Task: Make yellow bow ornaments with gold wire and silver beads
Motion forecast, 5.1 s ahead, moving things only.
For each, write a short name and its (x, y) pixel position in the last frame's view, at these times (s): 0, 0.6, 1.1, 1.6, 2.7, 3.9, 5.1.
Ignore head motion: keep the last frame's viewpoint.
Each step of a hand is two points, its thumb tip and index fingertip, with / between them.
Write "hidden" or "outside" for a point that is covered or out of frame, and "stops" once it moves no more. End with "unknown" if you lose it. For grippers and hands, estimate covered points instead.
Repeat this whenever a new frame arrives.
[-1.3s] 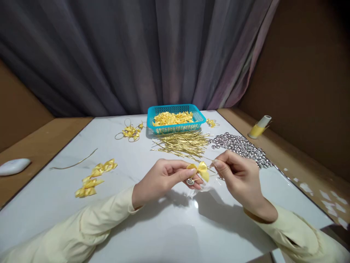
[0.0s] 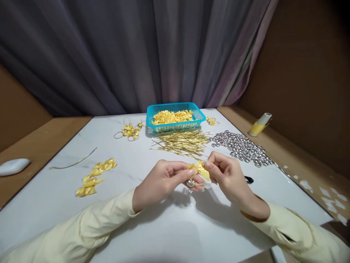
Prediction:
yellow ribbon bow: (200, 170) (201, 169) (201, 173) (202, 174) (201, 173) (201, 174) (196, 161)
gold wire: (205, 183) (205, 181) (201, 185) (201, 188) hidden (197, 185) (199, 175)
silver bead: (190, 183) (190, 182) (191, 187) (191, 189) (190, 187) (190, 188) (183, 176)
left hand: (197, 173)/(205, 181) (197, 171)/(204, 179) (198, 174)/(206, 188) (200, 176)/(206, 190) (198, 175)/(203, 189) (200, 176)/(205, 191) (193, 165)/(196, 178)
right hand: (204, 161)/(213, 173) (208, 158)/(215, 169) (203, 163)/(211, 174) (203, 165)/(211, 175) (203, 160)/(209, 171) (201, 162)/(209, 171) (200, 155)/(200, 159)

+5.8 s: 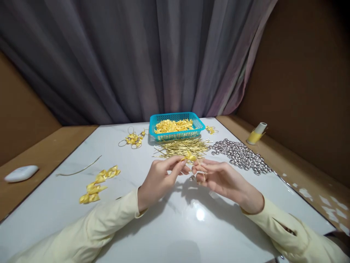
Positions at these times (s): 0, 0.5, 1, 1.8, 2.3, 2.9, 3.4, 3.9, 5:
yellow ribbon bow: (189, 157) (188, 157) (188, 159) (192, 166) (190, 164) (191, 158) (194, 162) (196, 163) (196, 164)
gold wire: (199, 172) (189, 171) (195, 168) (202, 170) (201, 171) (199, 174) (202, 174) (207, 175) (194, 176)
silver bead: (193, 178) (184, 180) (196, 179) (206, 180) (205, 181) (197, 192) (198, 191) (206, 191) (190, 181)
left hand: (185, 163)/(189, 165) (184, 164)/(189, 167) (184, 165)/(186, 168) (189, 169)/(184, 183) (187, 166)/(182, 180) (183, 166)/(190, 163) (189, 168)/(193, 170) (189, 168)/(194, 168) (192, 165)/(194, 174)
right hand: (201, 167)/(200, 166) (196, 170)/(189, 172) (200, 168)/(197, 172) (200, 164)/(192, 162) (199, 167)/(194, 156) (195, 171)/(190, 171) (195, 175)/(189, 177) (197, 173)/(191, 175) (191, 173)/(188, 179)

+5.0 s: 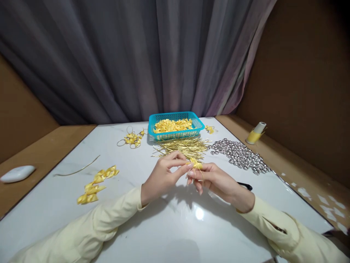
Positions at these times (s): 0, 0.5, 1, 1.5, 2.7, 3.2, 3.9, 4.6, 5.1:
yellow ribbon bow: (195, 164) (194, 162) (193, 162) (195, 164) (194, 164) (196, 164) (192, 160) (189, 157) (186, 156)
gold wire: (194, 176) (193, 177) (191, 173) (197, 182) (195, 179) (194, 172) (191, 168) (191, 168) (194, 164)
silver bead: (190, 181) (191, 183) (191, 181) (200, 197) (199, 189) (193, 179) (189, 174) (189, 168) (186, 165)
left hand: (192, 165)/(193, 174) (189, 164)/(191, 167) (187, 162)/(191, 165) (189, 165)/(194, 167) (189, 166)/(193, 169) (190, 165)/(193, 170) (187, 161)/(191, 172) (185, 158)/(189, 166) (182, 155)/(182, 165)
right hand: (190, 173)/(188, 179) (189, 179)/(189, 184) (191, 175)/(193, 179) (192, 178)/(192, 180) (192, 175)/(196, 179) (193, 177)/(195, 180) (195, 168)/(193, 162) (195, 171)/(194, 163) (197, 167)/(196, 165)

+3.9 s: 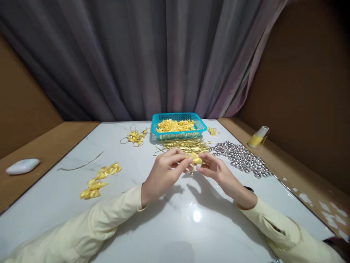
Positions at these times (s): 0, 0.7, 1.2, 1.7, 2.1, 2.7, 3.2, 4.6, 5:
yellow ribbon bow: (196, 159) (193, 157) (191, 155) (189, 156) (191, 159) (188, 153) (189, 153) (186, 152) (189, 155)
gold wire: (194, 167) (195, 167) (197, 164) (198, 165) (183, 171) (198, 172) (196, 170) (186, 173) (188, 170)
silver bead: (192, 173) (192, 167) (190, 164) (189, 169) (192, 168) (198, 167) (194, 164) (187, 158) (187, 164)
left hand: (192, 160)/(195, 170) (190, 157)/(193, 165) (187, 153)/(186, 164) (188, 153)/(187, 162) (190, 156)/(193, 163) (186, 151)/(183, 165) (186, 151)/(187, 162) (185, 150)/(188, 157) (187, 154)/(190, 162)
right hand: (199, 167)/(197, 161) (199, 170)/(198, 162) (200, 167)/(200, 165) (205, 166)/(205, 169) (188, 177)/(187, 166) (199, 163)/(194, 171) (197, 163)/(194, 172) (187, 183)/(189, 191) (188, 177)/(196, 171)

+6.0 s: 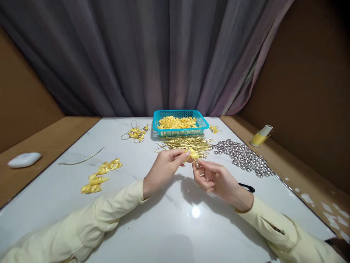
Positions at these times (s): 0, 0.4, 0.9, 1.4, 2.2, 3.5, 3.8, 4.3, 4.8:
gold wire: (200, 174) (197, 170) (196, 171) (194, 169) (191, 170) hidden hidden hidden hidden
left hand: (190, 154)/(193, 163) (190, 154)/(191, 164) (190, 152)/(191, 163) (191, 150)/(194, 160) (191, 148)/(196, 156) (193, 158)/(193, 169) (197, 160)/(194, 174) (193, 155)/(192, 164) (192, 153)/(192, 159)
right hand: (199, 161)/(196, 172) (197, 161)/(192, 175) (197, 162)/(189, 174) (194, 168)/(189, 176) (189, 178)/(191, 191) (197, 164)/(191, 176) (198, 164)/(191, 175) (186, 179)/(187, 172) (191, 175)/(204, 190)

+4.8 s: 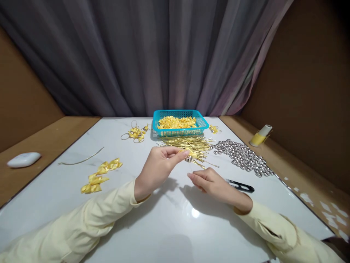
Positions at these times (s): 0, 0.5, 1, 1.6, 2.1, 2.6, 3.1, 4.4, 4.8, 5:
yellow ribbon bow: (191, 154) (195, 168) (195, 175) (194, 169) (190, 153) (187, 149) (185, 158) (164, 172) stops
silver bead: hidden (190, 170) (193, 176) hidden hidden hidden hidden (164, 175) stops
left hand: (190, 152)/(190, 159) (194, 162)/(191, 175) (193, 165)/(195, 180) (199, 169)/(199, 176) (192, 156)/(194, 161) (187, 153)/(189, 157) (178, 160)/(180, 160) (163, 171)/(170, 175) (164, 170)/(170, 173) (165, 169)/(171, 172)
right hand: (189, 175)/(203, 190) (201, 162)/(197, 164) (195, 166)/(203, 179) (198, 164)/(202, 176) (192, 177)/(194, 178) (196, 174)/(202, 184) (189, 163)/(198, 173) (217, 220)/(210, 224) (218, 211)/(209, 209) (217, 190)/(210, 186)

